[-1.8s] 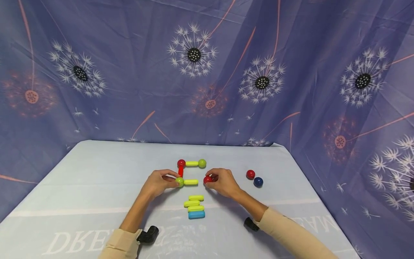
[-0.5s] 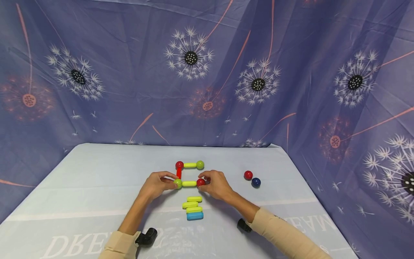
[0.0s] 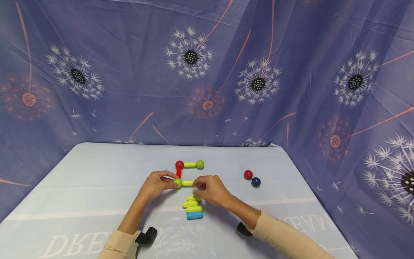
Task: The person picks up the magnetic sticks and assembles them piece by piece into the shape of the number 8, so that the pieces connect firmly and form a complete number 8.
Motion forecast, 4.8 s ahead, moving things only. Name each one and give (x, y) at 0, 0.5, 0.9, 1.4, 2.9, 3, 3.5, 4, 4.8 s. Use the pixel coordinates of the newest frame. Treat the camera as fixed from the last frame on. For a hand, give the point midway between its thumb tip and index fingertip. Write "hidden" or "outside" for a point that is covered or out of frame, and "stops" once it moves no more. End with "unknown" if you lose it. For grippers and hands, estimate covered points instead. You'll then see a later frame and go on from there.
lime green magnetic stick: (194, 199) (193, 198) (193, 198) (193, 196) (201, 168) (201, 168) (201, 171) stops
right hand: (193, 191) (192, 198) (193, 200) (192, 198) (200, 165) stops

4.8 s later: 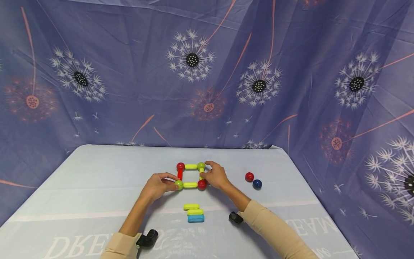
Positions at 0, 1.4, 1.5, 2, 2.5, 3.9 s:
right hand: (202, 170) (202, 171) (201, 171) (203, 170) (201, 170) (191, 208)

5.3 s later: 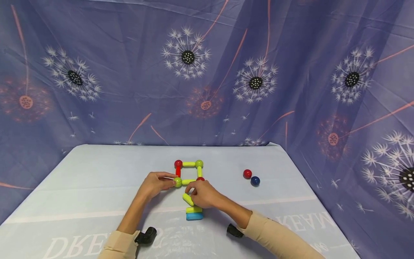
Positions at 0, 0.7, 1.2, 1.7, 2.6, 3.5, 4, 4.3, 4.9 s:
lime green magnetic stick: (188, 199) (186, 200) (183, 195) (181, 193) (178, 193) stops
right hand: (188, 199) (183, 203) (180, 194) (179, 192) (177, 197) (176, 197) (194, 189) (212, 181) (245, 173)

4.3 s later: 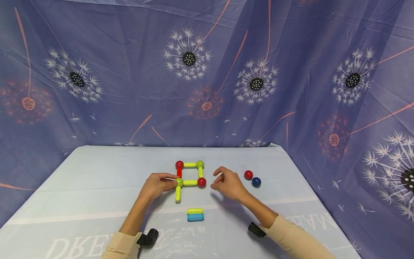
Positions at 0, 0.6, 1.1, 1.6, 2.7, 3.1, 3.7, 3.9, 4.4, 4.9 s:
dark blue magnetic ball: (256, 182) (256, 181) (256, 181) (256, 181) (237, 182) (219, 186) (197, 192) (191, 196) (180, 202) (179, 206)
right hand: (213, 182) (246, 173) (254, 181) (256, 183) (235, 185) (216, 189) (194, 196) (187, 200) (176, 205) (175, 210)

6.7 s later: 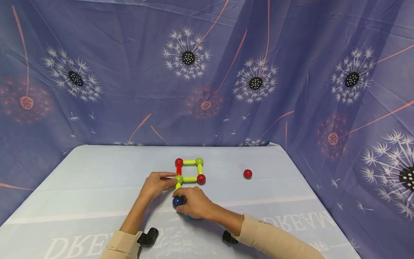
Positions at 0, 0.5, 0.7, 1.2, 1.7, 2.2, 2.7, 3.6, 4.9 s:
lime green magnetic stick: (193, 210) (193, 210) (193, 210) (193, 210) (193, 210) (193, 210) (193, 211) (193, 210) (190, 201)
left hand: (175, 180) (175, 180) (175, 180) (175, 180) (175, 181) (175, 182) (178, 200) stops
right hand: (174, 206) (174, 205) (174, 205) (174, 204) (184, 204) (193, 209) (193, 212) (193, 213) (190, 202)

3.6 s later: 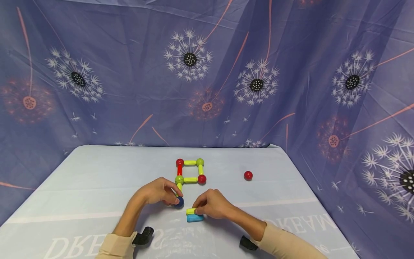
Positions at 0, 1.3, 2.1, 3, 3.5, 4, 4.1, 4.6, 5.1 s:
lime green magnetic stick: (193, 211) (191, 202) stops
red magnetic ball: (248, 176) (248, 176) (248, 176) (248, 176) (248, 176) (248, 176) (246, 176) (227, 185) (209, 195)
right hand: (193, 214) (191, 203) (221, 179) (247, 175) (247, 177) (246, 177) (244, 176) (224, 187) (207, 200)

